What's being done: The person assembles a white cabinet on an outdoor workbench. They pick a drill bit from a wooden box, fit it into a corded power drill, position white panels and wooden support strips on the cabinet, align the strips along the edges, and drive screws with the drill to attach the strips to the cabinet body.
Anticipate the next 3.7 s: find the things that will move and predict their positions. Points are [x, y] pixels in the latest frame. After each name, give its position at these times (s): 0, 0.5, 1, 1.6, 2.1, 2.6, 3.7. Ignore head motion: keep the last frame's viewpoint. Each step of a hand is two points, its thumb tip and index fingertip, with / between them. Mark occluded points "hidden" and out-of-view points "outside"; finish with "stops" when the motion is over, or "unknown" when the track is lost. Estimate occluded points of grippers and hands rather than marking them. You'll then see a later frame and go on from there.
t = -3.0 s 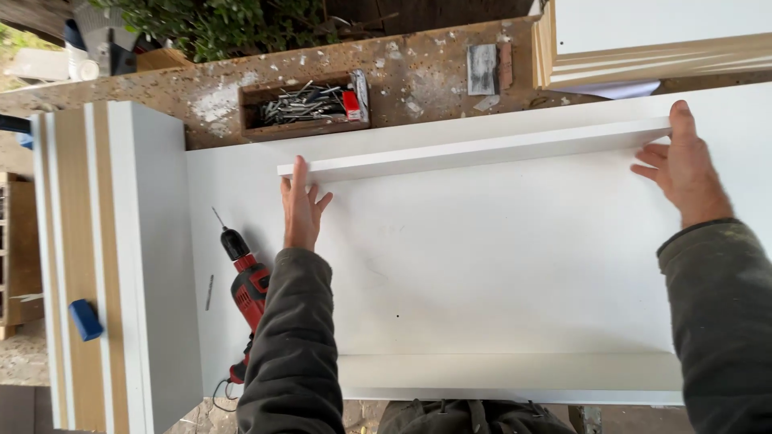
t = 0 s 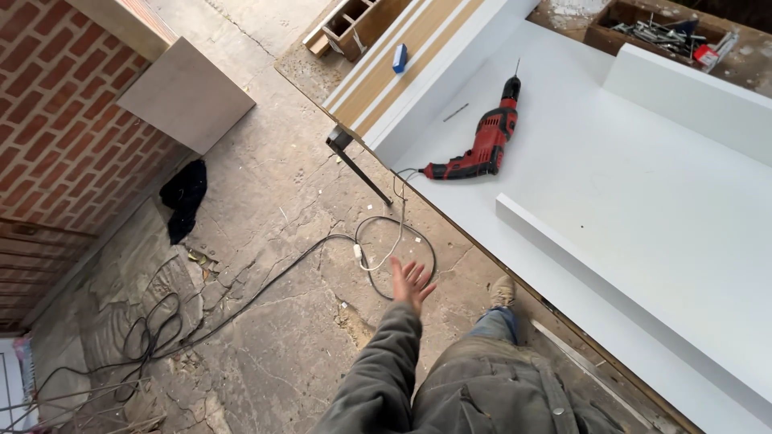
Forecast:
red and black corded drill: [491, 139] [491, 139] [491, 139] [491, 139] [582, 127] [515, 139] outside
left hand: [395, 258]/[415, 262] [455, 332]/[440, 328] [441, 297]/[430, 295] [489, 203]/[489, 206] [599, 141]/[571, 101] [534, 157]/[527, 131] outside

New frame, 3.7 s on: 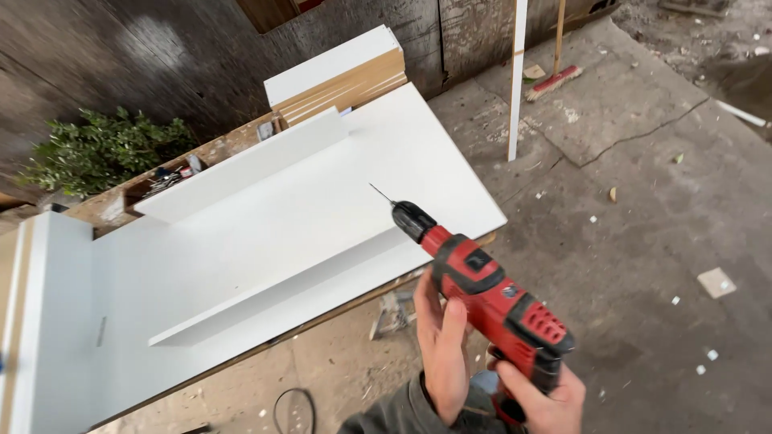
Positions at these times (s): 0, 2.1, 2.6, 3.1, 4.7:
red and black corded drill: [497, 307] [447, 186] [440, 203] [432, 168] [432, 168]
short white panel with corner holes: [332, 65] [332, 65] [332, 65] [403, 101] [441, 94]
right hand: [504, 369]/[509, 347] [463, 204]/[458, 210] [471, 214]/[485, 220] [428, 185]/[408, 165] unknown

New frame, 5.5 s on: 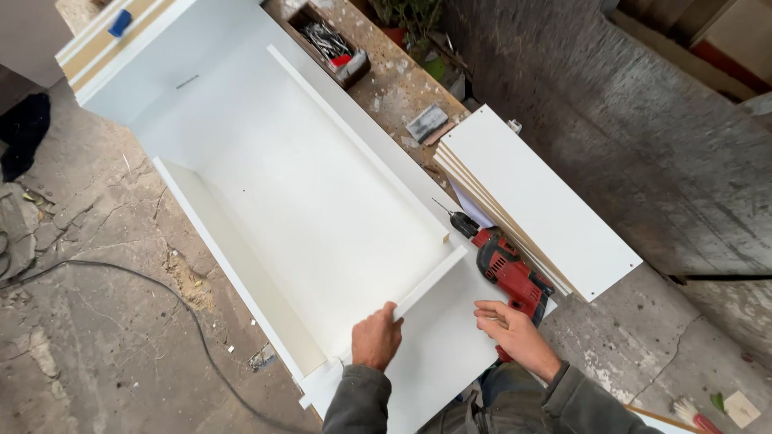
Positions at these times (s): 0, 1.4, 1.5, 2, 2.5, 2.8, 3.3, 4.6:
red and black corded drill: [511, 271] [511, 271] [511, 271] [511, 271] [511, 271] [510, 289] [485, 287] hidden
long white panel: [358, 142] [358, 142] [358, 142] [358, 142] [358, 142] [358, 142] [405, 100] [414, 105]
short white panel with corner holes: [398, 311] [409, 266] [409, 267] [390, 281] [399, 290] [399, 290] [382, 259] [407, 252]
left hand: [399, 320]/[392, 312] [340, 326]/[329, 318] [341, 327]/[328, 320] [328, 365]/[295, 364] [464, 271]/[444, 236] [459, 237]/[458, 220] [436, 226]/[434, 219] [439, 233]/[445, 219]
right hand: [481, 321]/[477, 303] [459, 234]/[467, 217] [459, 234]/[467, 218] [449, 239]/[456, 224] [475, 259]/[492, 232] [514, 328]/[545, 324] [488, 316]/[492, 321] unknown

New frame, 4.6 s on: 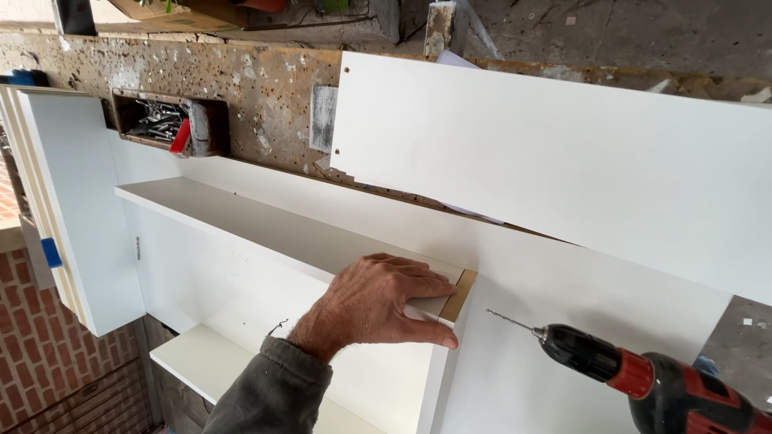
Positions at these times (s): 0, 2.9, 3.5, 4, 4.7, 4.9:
red and black corded drill: hidden hidden [621, 345] [611, 295] [578, 253] [578, 253]
long white panel: [277, 229] [269, 240] [358, 248] stops
short white panel with corner holes: [440, 368] [432, 382] [424, 415] [424, 415] [424, 415] [411, 397]
left hand: [449, 353]/[447, 295] [444, 358]/[440, 312] [457, 405]/[419, 339] outside outside [466, 373]/[420, 364]

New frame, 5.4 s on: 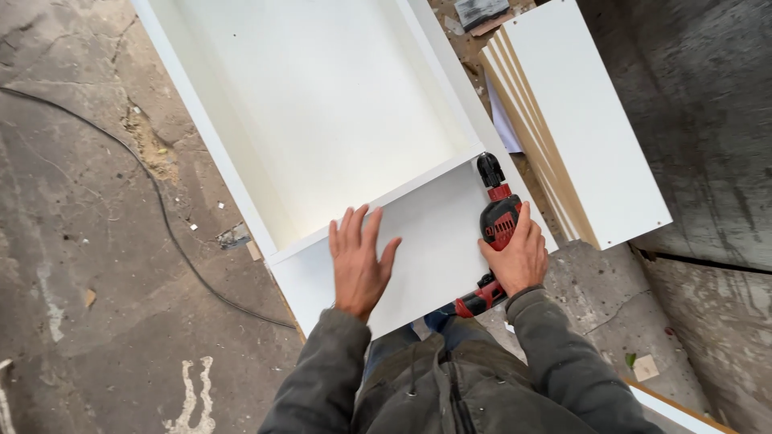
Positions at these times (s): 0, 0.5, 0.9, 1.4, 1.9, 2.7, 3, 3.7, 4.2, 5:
red and black corded drill: [505, 233] [513, 233] [525, 230] stops
long white panel: [217, 127] [217, 127] [217, 127] [217, 127] [217, 127] [217, 127] [217, 127] [217, 127] [217, 127] [261, 98]
short white panel with corner holes: [376, 205] [371, 208] [398, 199] [410, 199] [427, 198] [380, 243] [400, 236] [417, 204] [424, 203] [434, 245]
left hand: [399, 243]/[379, 210] [393, 240]/[377, 208] [399, 215]/[384, 174] [389, 209]/[390, 213] [394, 217]/[388, 216] [235, 316]/[262, 279] [262, 298]/[282, 282] [219, 251]/[230, 239] [264, 187]/[240, 183] [276, 150]/[279, 139]
right hand: [482, 246]/[532, 205] [493, 250]/[529, 212] [503, 271]/[528, 245] [460, 282]/[471, 253] [439, 271]/[448, 241] [380, 227]/[372, 224] [383, 226]/[377, 226] [379, 234]/[363, 203] [364, 243]/[355, 199] [319, 176]/[342, 162]

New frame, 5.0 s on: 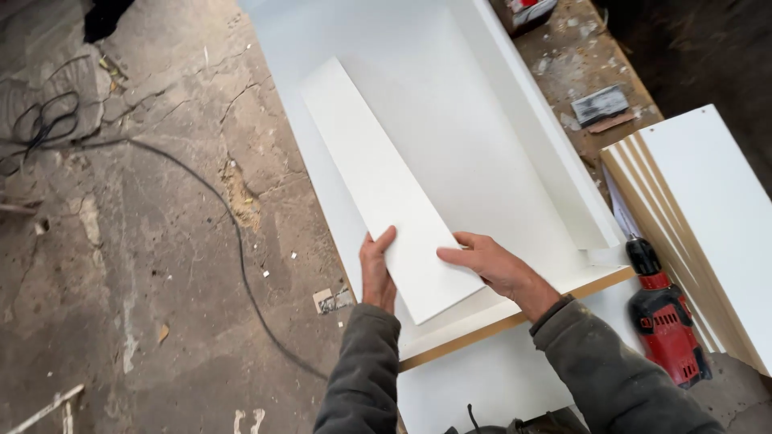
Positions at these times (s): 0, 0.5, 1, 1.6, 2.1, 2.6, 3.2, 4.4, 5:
long white panel: [531, 121] [531, 121] [511, 123] [530, 116] [387, 170] [349, 193] [337, 205] [380, 173] [380, 173]
long white panel: [386, 187] [476, 140] [482, 129] [485, 142] [485, 142] [485, 142] [481, 145] [537, 106] [576, 104]
left hand: [393, 230]/[388, 219] [493, 193]/[459, 179] [581, 144]/[520, 139] [543, 114]/[529, 114] [405, 185]/[383, 189] [372, 226]/[345, 197] [370, 240]/[334, 222] [480, 265]/[449, 224] [571, 246]/[578, 206]
right hand: [441, 254]/[450, 241] [529, 248]/[538, 237] [536, 263]/[544, 258] [634, 210]/[664, 177] [446, 270]/[440, 235] [390, 284]/[393, 252] [504, 191]/[517, 153] [572, 194]/[572, 160] [731, 323]/[749, 308]

